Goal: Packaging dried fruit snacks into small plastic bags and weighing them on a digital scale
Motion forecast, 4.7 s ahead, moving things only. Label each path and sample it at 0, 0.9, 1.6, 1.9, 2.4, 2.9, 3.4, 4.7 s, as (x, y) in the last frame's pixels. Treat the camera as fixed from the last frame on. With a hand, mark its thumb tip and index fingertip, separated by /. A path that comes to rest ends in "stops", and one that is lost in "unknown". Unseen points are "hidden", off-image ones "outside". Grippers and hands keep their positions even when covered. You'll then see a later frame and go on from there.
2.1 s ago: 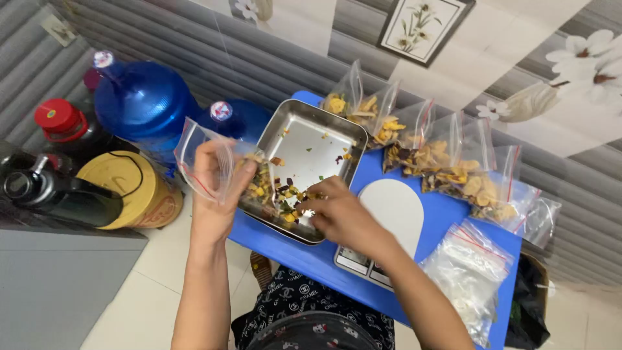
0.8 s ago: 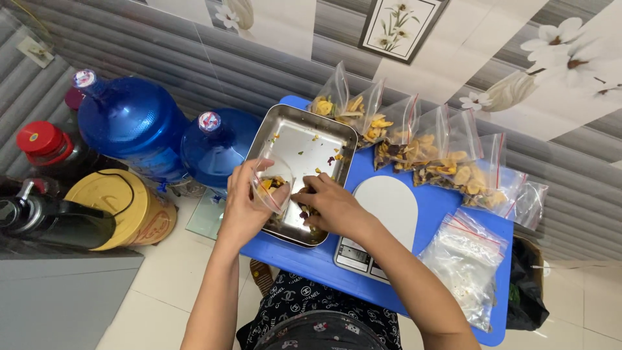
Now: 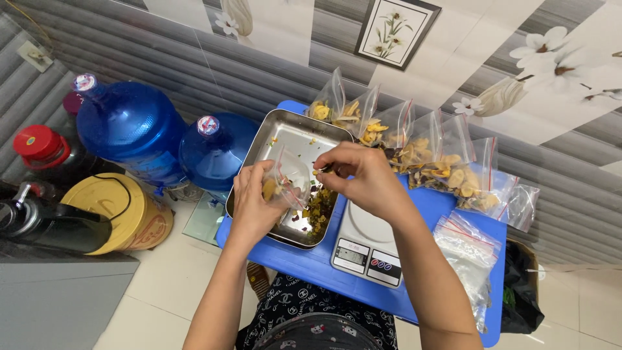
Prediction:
clear zip bag of dried fruit: (282, 188) (275, 192) (257, 189) (259, 188) (266, 185) (272, 188) (283, 188) (256, 183)
left hand: (305, 196)/(277, 167) (300, 195)/(274, 167) (275, 188)/(253, 167) (278, 189)/(256, 168) (289, 191)/(265, 168) (294, 192)/(270, 168) (303, 198)/(279, 164) (276, 187)/(254, 167)
right hand: (323, 181)/(317, 170) (326, 152)/(316, 144) (320, 196)/(302, 189) (305, 207)/(292, 202) (315, 226)/(298, 211) (313, 205)/(306, 199) (303, 183)/(295, 167) (324, 198)/(317, 192)

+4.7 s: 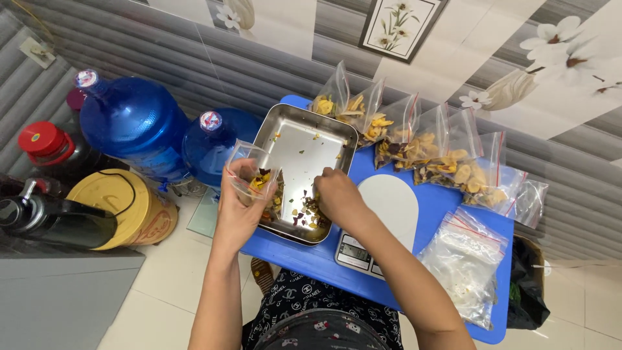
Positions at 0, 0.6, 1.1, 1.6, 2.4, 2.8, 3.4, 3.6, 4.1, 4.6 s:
clear zip bag of dried fruit: (258, 180) (257, 177) (270, 180) (274, 183) (289, 189) (284, 190) (299, 180) (331, 171) (464, 192) (440, 240)
left hand: (278, 184)/(255, 164) (278, 181)/(253, 161) (294, 186)/(267, 161) (298, 189)/(271, 164) (311, 201)/(285, 167) (310, 202)/(283, 168) (322, 205)/(279, 150) (327, 211)/(287, 155) (364, 200)/(375, 183) (397, 208)/(407, 213)
right hand: (328, 195)/(320, 188) (304, 221)/(303, 217) (314, 230)/(305, 218) (311, 222)/(307, 214) (298, 186)/(291, 177) (297, 179)/(284, 182) (305, 162)/(308, 163) (335, 153)/(339, 156) (460, 194)/(460, 183) (459, 258)/(468, 247)

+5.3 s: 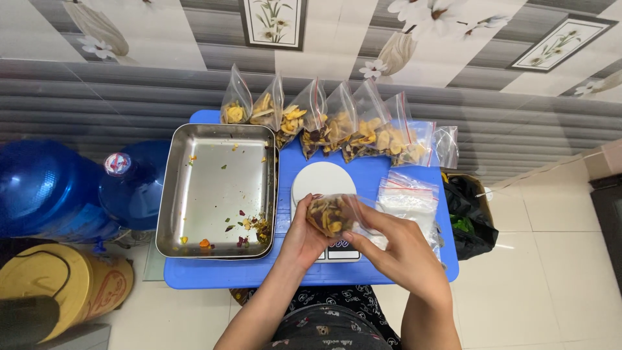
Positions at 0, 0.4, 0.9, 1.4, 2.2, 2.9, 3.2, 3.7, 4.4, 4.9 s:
clear zip bag of dried fruit: (334, 215) (325, 211) (323, 188) (330, 187) (338, 183) stops
left hand: (309, 197)/(322, 197) (304, 196)/(329, 196) (308, 250)/(313, 226) (318, 261)/(318, 236) (253, 235)/(255, 222) (204, 222)/(204, 207) (208, 217)/(202, 188) (191, 200)/(198, 171) (219, 197)/(224, 194) (238, 209)/(229, 172)
right hand: (346, 240)/(348, 205) (338, 248)/(347, 208) (354, 184)/(348, 178) (364, 187)/(358, 188) (337, 194)/(334, 183) (246, 231)/(232, 217) (224, 209)/(223, 181) (228, 206)/(228, 186) (291, 192)/(289, 152) (378, 193)/(393, 171)

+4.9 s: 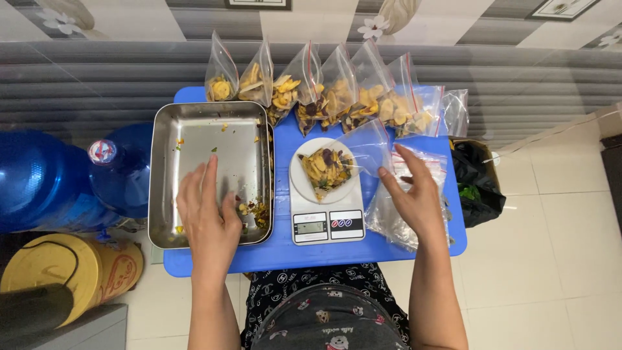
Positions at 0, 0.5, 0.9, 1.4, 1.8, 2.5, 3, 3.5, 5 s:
clear zip bag of dried fruit: (336, 164) (336, 164) (380, 133) (375, 121) (378, 120) (374, 118) (379, 115) (379, 113) (360, 114)
left hand: (230, 195)/(215, 156) (246, 196)/(235, 172) (248, 201)/(235, 179) (245, 201)/(234, 180) (273, 201)/(269, 177) (369, 164)/(371, 148) (374, 161)/(377, 143) (372, 161)/(378, 142) (150, 221)/(145, 216)
right hand: (379, 170)/(395, 145) (364, 165)/(363, 166) (402, 141)/(399, 134) (403, 112)/(400, 108) (425, 135)/(447, 104) (394, 131)/(424, 99) (395, 126)/(424, 91) (402, 163)/(417, 147) (252, 178)/(256, 176)

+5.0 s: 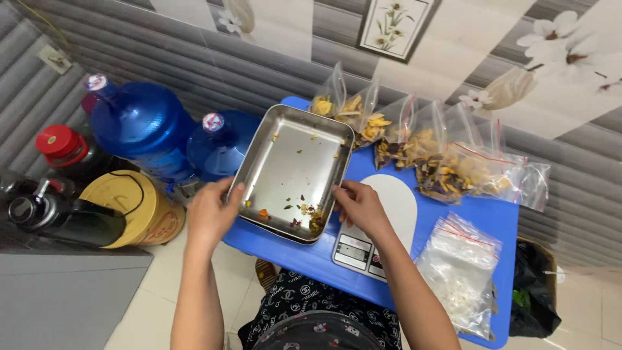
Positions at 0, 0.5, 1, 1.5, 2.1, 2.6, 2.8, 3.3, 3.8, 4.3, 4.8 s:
nearly empty steel tray: (294, 171) (278, 125) (274, 136) (299, 157) (222, 125) (146, 181) (159, 194) (165, 195) (170, 188) (207, 166) (230, 172)
steel tray full of dried fruit: (300, 190) (300, 190) (300, 190) (300, 190) (300, 190) (306, 180) (307, 181) (313, 183) (316, 184) (307, 189) (284, 205)
left hand: (242, 189)/(237, 184) (202, 162)/(211, 142) (196, 178)/(210, 148) (225, 185)/(237, 163) (166, 190)/(160, 170) (119, 243)/(119, 236) (119, 253)/(120, 245) (117, 246)/(128, 242) (114, 239)/(129, 231) (131, 196)/(149, 189) (201, 169)/(218, 182)
right hand: (334, 189)/(334, 189) (319, 167)/(314, 161) (313, 141)/(301, 128) (301, 185)/(298, 182) (317, 199)/(325, 191) (320, 227)/(326, 213) (318, 226)/(322, 215) (330, 233)/(327, 223) (337, 229)/(331, 219) (328, 235)/(325, 223) (319, 202)/(313, 182)

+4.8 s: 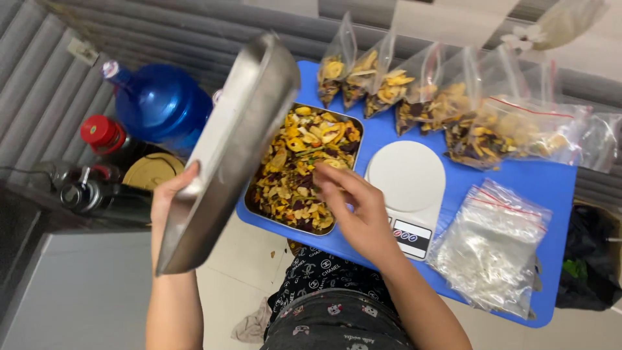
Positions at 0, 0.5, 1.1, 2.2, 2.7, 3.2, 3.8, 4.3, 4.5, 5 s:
nearly empty steel tray: (231, 156) (304, 154) (214, 152) (184, 198) (252, 173) hidden hidden hidden hidden hidden
left hand: (200, 155)/(221, 167) (242, 168)/(253, 173) (136, 209)/(158, 199) (127, 247)/(142, 233) (225, 199)/(236, 187) (226, 190)/(246, 188) (248, 194)/(250, 186) (250, 191)/(251, 176) (247, 191)/(245, 181) (350, 216)/(354, 203)
right hand: (323, 186)/(315, 164) (312, 169)/(322, 147) (342, 210)/(347, 195) (351, 215)/(342, 196) (351, 226)/(338, 204) (341, 220)/(336, 199) (340, 221)/(348, 204) (336, 219)/(346, 206) (349, 222)/(353, 204) (513, 247)/(514, 225)

